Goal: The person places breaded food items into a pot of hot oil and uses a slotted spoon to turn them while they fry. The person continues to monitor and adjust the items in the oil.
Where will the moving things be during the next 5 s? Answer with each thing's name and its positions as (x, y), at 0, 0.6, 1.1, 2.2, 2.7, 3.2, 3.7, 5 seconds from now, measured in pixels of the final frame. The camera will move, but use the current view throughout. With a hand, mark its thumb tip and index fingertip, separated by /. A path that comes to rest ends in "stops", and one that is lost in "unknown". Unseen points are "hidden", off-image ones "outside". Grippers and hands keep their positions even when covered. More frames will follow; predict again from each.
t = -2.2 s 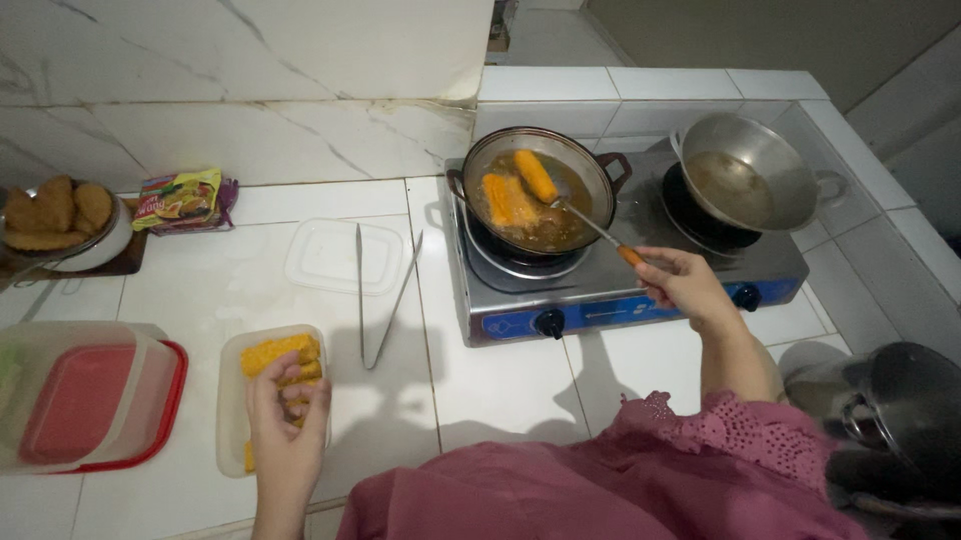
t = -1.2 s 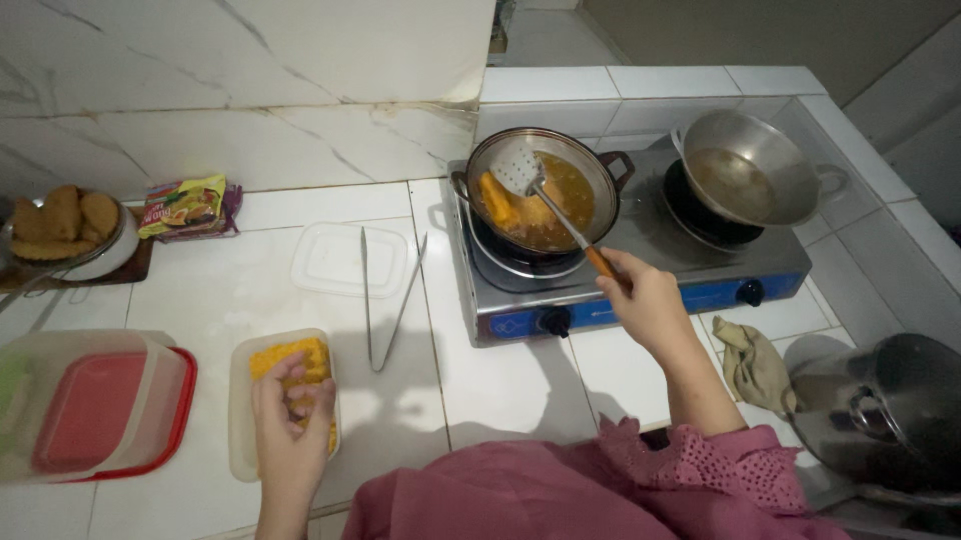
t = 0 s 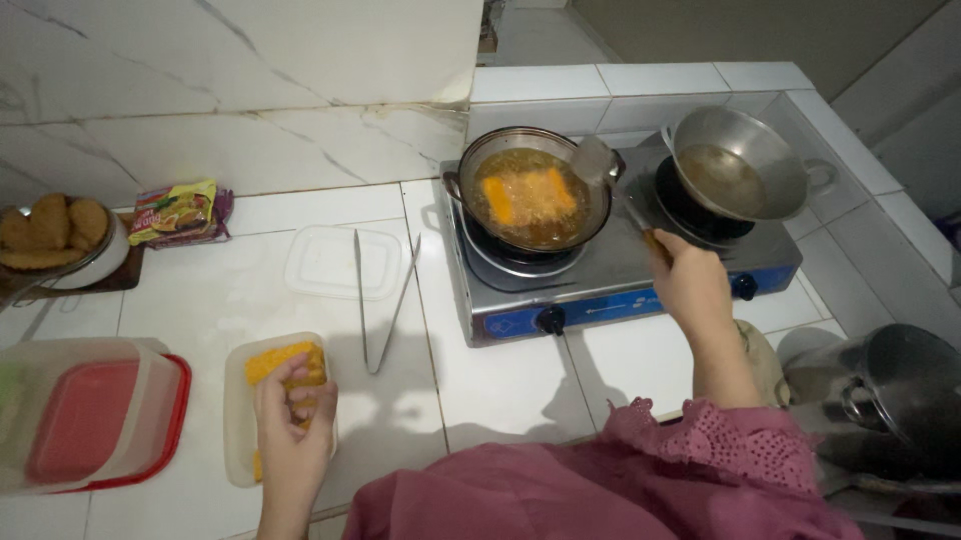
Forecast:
slotted metal spatula with orange handle: (626, 202) (606, 226) (580, 233) (598, 201) (566, 212) (588, 215) (594, 231) (592, 219)
left hand: (333, 388)/(307, 361) (336, 389)/(310, 362) (341, 391)/(316, 361) (341, 393)/(314, 363) (342, 398)/(317, 366) (375, 383)/(356, 349) (391, 378)/(372, 347) (374, 394)/(356, 360)
right hand: (654, 252)/(659, 231) (641, 267)/(642, 242) (618, 269)/(616, 251) (642, 258)/(629, 228) (614, 262)/(588, 234) (628, 284)/(622, 247) (605, 307)/(613, 294) (609, 290)/(607, 293)

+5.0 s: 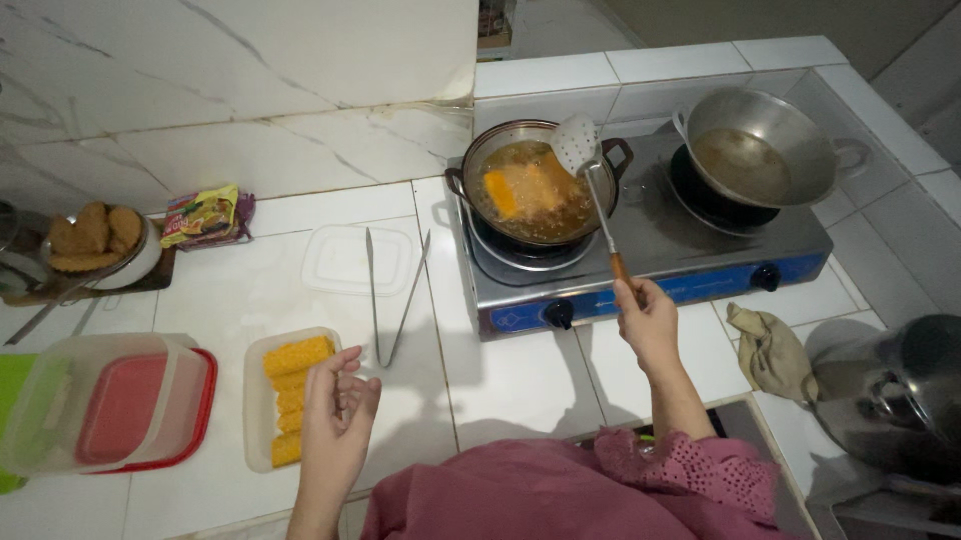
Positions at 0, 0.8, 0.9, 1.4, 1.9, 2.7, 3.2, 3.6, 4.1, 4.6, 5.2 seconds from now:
slotted metal spatula with orange handle: (599, 210) (599, 216) (596, 217) (585, 214) (585, 205) (603, 207) (624, 198) (612, 209) (607, 211) (598, 213) (605, 204)
orange breaded roll: (559, 177) (559, 177) (559, 177) (559, 177) (559, 177) (559, 177) (559, 177) (559, 177) (553, 169) (555, 166) (553, 153)
left hand: (377, 385)/(360, 352) (409, 360)/(396, 333) (423, 357)/(410, 327) (463, 342)/(455, 304) (452, 330)/(441, 281) (449, 309)/(443, 265) (441, 291)/(435, 247) (433, 268)/(430, 227) stops
right hand: (616, 282)/(616, 285) (616, 290)/(618, 285) (615, 288)/(616, 283) (609, 285)/(602, 286) (607, 278)/(600, 278) (633, 277)/(644, 270) (660, 259)/(664, 231) (652, 260)/(655, 234) (644, 254)/(651, 243) (643, 251)/(639, 242) (655, 247)/(654, 237)

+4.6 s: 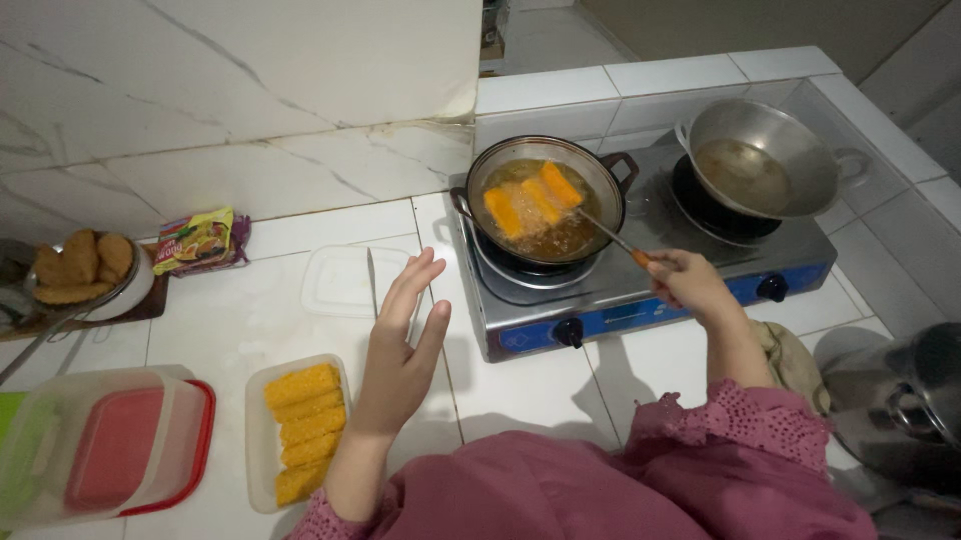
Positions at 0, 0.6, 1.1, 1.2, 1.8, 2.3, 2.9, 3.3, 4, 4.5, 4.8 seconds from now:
slotted metal spatula with orange handle: (604, 228) (612, 220) (567, 241) (563, 240) (584, 221) (610, 234) (601, 231) (613, 223) (567, 242) (568, 230) (548, 251)
orange breaded roll: (542, 199) (542, 199) (542, 199) (542, 199) (542, 199) (542, 199) (557, 190) (568, 183) (500, 212) (509, 228) (509, 228)
orange breaded roll: (562, 185) (563, 175) (505, 201) (501, 205) (497, 240) stops
left hand: (448, 303)/(443, 263) (444, 303)/(439, 262) (443, 307)/(438, 267) (442, 307)/(437, 267) (441, 309)/(436, 270) (440, 322)/(435, 281) (440, 342)/(436, 301) (444, 346)/(439, 304) stops
right hand: (651, 265)/(646, 256) (664, 262)/(661, 251) (617, 285)/(612, 269) (610, 288)/(610, 269) (631, 280)/(631, 253) (649, 271)/(650, 252) (641, 266)/(638, 258) (656, 265)/(653, 254) (609, 286)/(610, 267) (609, 287)/(612, 258) (591, 308)/(591, 279)

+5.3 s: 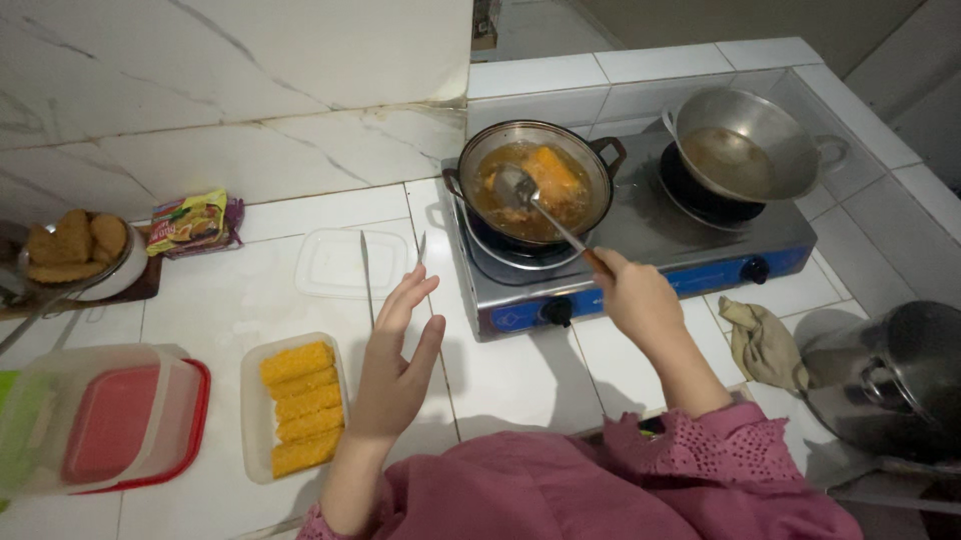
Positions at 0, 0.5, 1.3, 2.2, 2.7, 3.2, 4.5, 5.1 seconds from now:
slotted metal spatula with orange handle: (556, 224) (629, 183) (601, 218) (596, 202) (581, 207) (566, 191) (557, 218) (550, 225)
orange breaded roll: (556, 166) (556, 166) (556, 166) (550, 163) (521, 174) (482, 169) (508, 175) (508, 175)
left hand: (442, 321)/(435, 280) (446, 319)/(439, 278) (456, 322)/(446, 282) (456, 325)/(447, 283) (441, 329)/(429, 289) (436, 330)/(427, 290) (453, 340)/(446, 300) (455, 342)/(448, 302)
right hand: (598, 278)/(598, 251) (665, 235)/(666, 209) (651, 249)/(650, 236) (646, 229)/(638, 225) (626, 231)/(619, 225) (621, 224)/(612, 215) (593, 283)/(596, 250) (582, 288)/(588, 259)

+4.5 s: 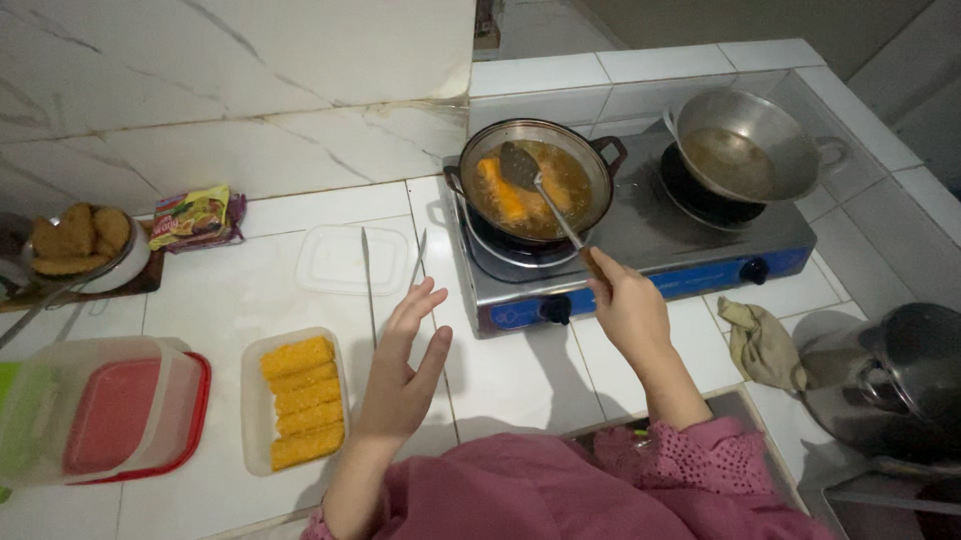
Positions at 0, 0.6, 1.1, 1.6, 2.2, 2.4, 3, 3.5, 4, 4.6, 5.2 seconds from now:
slotted metal spatula with orange handle: (557, 214) (550, 221) (541, 237) (543, 230) (529, 215) (534, 216) (570, 207) (619, 206) (611, 213) (595, 220) (594, 217)
right hand: (592, 280)/(595, 247) (580, 284)/(587, 256) (571, 294)/(578, 267) (576, 297)/(582, 268) (554, 273)/(560, 246) (559, 273)/(566, 249) (593, 271)/(601, 245) (643, 254)/(650, 230) (652, 246)/(655, 233) (641, 245)/(633, 242) (646, 248)/(637, 242)

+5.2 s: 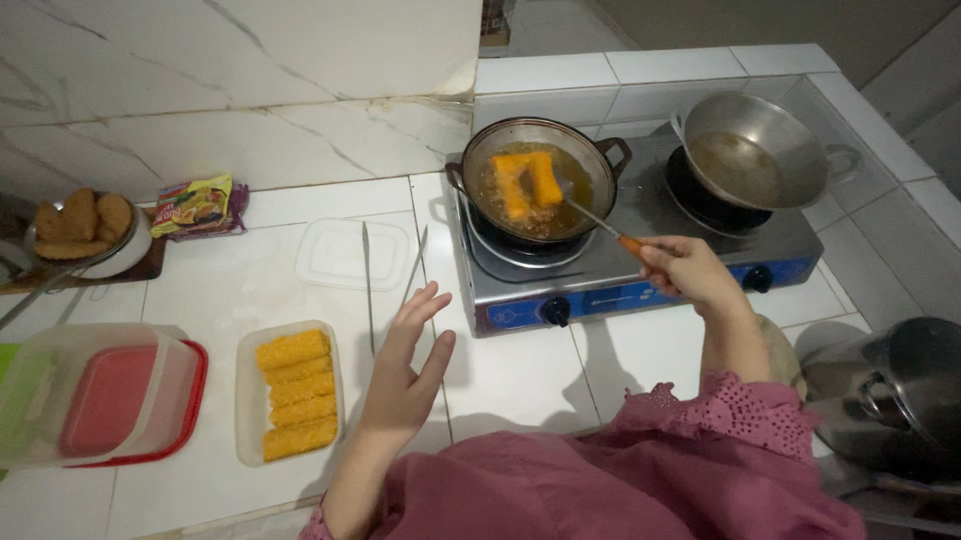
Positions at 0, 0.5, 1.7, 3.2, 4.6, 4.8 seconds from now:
slotted metal spatula with orange handle: (595, 219) (555, 225) (537, 235) (589, 179) (598, 195) (601, 197)
orange breaded roll: (545, 181) (506, 195) hidden hidden hidden hidden
right hand: (646, 251)/(637, 245) (598, 266)/(595, 250) (571, 295)/(575, 271) (615, 247)/(619, 214) (622, 269)/(631, 238) (625, 271)/(635, 241)

